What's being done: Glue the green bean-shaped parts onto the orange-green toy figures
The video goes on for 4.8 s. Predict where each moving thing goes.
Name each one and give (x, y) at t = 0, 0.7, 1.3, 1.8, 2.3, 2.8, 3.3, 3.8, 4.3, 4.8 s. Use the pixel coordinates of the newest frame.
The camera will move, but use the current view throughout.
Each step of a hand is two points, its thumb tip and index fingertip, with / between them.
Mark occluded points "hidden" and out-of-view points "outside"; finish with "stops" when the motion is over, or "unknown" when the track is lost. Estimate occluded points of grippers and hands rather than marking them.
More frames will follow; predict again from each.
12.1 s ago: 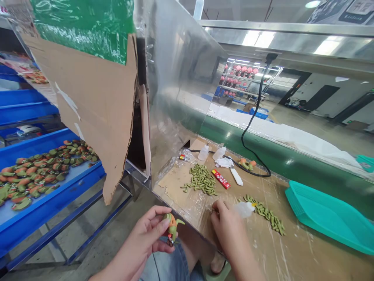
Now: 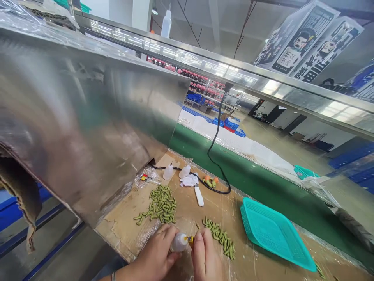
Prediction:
translucent glue bottle with yellow nozzle: (179, 242) (180, 242) (180, 242) (180, 242) (180, 242) (180, 242) (181, 242) (180, 241) (180, 234) (180, 233)
red glue tube: (192, 242) (193, 241) (192, 241) (193, 241) (192, 241) (192, 241) (192, 241) (200, 239) (204, 254) (193, 224)
left hand: (175, 253)/(182, 240) (174, 255)/(182, 241) (175, 255)/(181, 240) (175, 254)/(181, 240) (176, 253)/(181, 239) (176, 254)/(181, 241) (176, 253)/(180, 240) (175, 254)/(181, 239) (172, 244)/(181, 220) (171, 241)/(181, 222)
right hand: (198, 234)/(194, 245) (198, 234)/(194, 245) (198, 234)/(194, 245) (199, 236)/(194, 245) (199, 236)/(195, 245) (197, 235)/(194, 242) (198, 235)/(195, 241) (205, 238)/(198, 246) (203, 256)/(207, 243) (194, 224)/(193, 215)

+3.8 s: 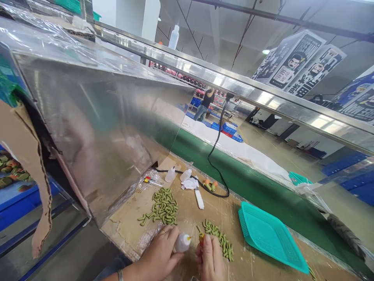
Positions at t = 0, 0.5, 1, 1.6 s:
translucent glue bottle with yellow nozzle: (182, 243) (182, 237) stops
red glue tube: (201, 240) (204, 256) (194, 226) (191, 223)
left hand: (177, 255)/(183, 241) (174, 246)/(183, 223) (173, 242)/(183, 224) (174, 241)/(182, 223)
right hand: (206, 239)/(199, 247) (204, 258)/(207, 246) (195, 227)/(194, 218) (213, 229)/(213, 229)

